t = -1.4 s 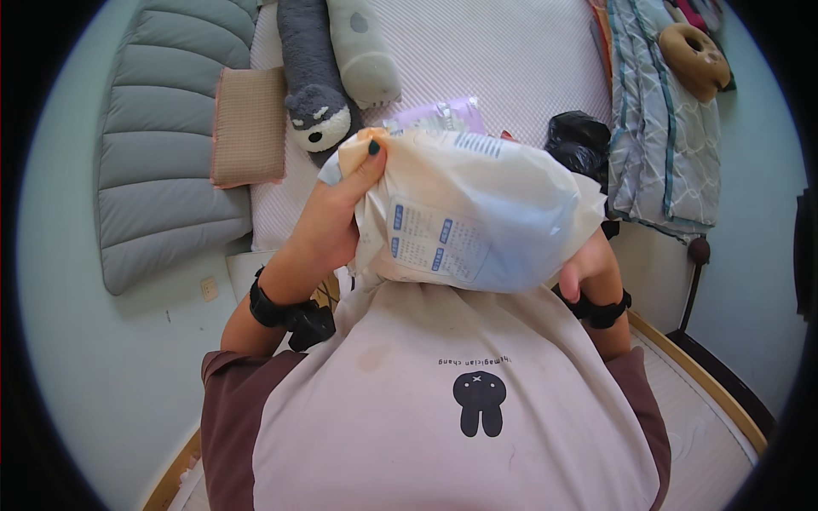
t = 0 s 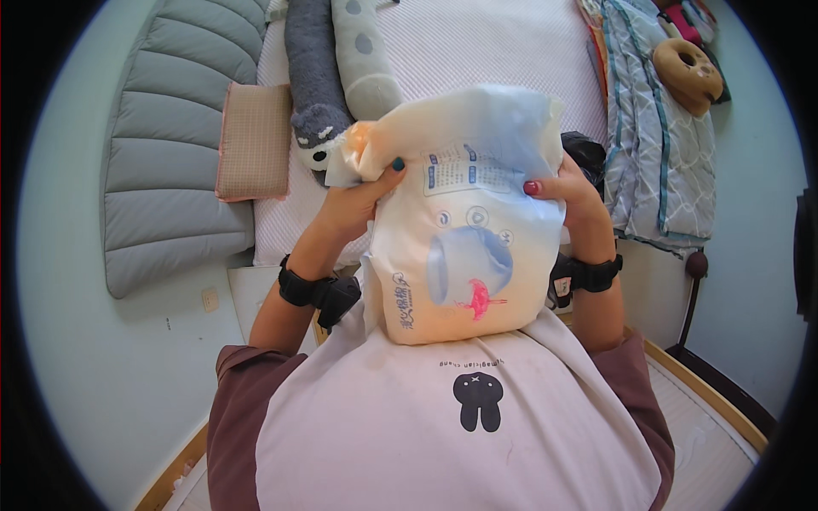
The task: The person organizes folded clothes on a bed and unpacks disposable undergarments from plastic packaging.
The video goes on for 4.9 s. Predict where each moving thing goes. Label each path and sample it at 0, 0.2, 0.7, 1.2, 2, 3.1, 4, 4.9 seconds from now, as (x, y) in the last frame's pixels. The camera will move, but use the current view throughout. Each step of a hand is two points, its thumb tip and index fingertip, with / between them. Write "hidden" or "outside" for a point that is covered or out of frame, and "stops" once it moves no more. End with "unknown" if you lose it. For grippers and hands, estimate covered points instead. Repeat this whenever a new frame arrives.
peach and white plastic pack of disposable underwear: (463, 224) (466, 241) (461, 250) (476, 255) (492, 210) (434, 235) (414, 240) (422, 224)
left hand: (398, 166)/(400, 143) (393, 190)/(403, 170) (407, 248)/(420, 232) (416, 260)/(435, 244) (363, 191)/(408, 200) (376, 262)/(393, 170) (343, 173)/(360, 180) (343, 142)/(338, 124)
right hand: (526, 186)/(501, 135) (529, 198)/(510, 155) (535, 179)/(518, 169) (522, 112)/(485, 139) (543, 188)/(520, 186) (462, 304)/(469, 207) (455, 250)/(457, 212) (459, 183)/(456, 181)

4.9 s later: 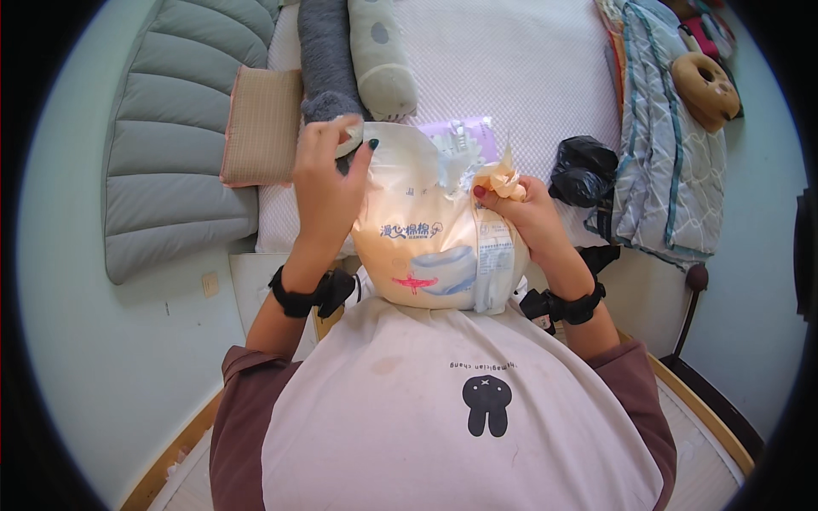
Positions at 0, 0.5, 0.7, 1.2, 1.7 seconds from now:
left hand: (359, 141)/(355, 121) (449, 250)/(471, 189) (445, 246)/(460, 180) (422, 219)/(417, 143) (380, 234)/(370, 155)
right hand: (477, 190)/(473, 187) (474, 192)/(476, 164) (476, 191)/(485, 156) (449, 263)/(504, 169) (526, 232)/(499, 199)

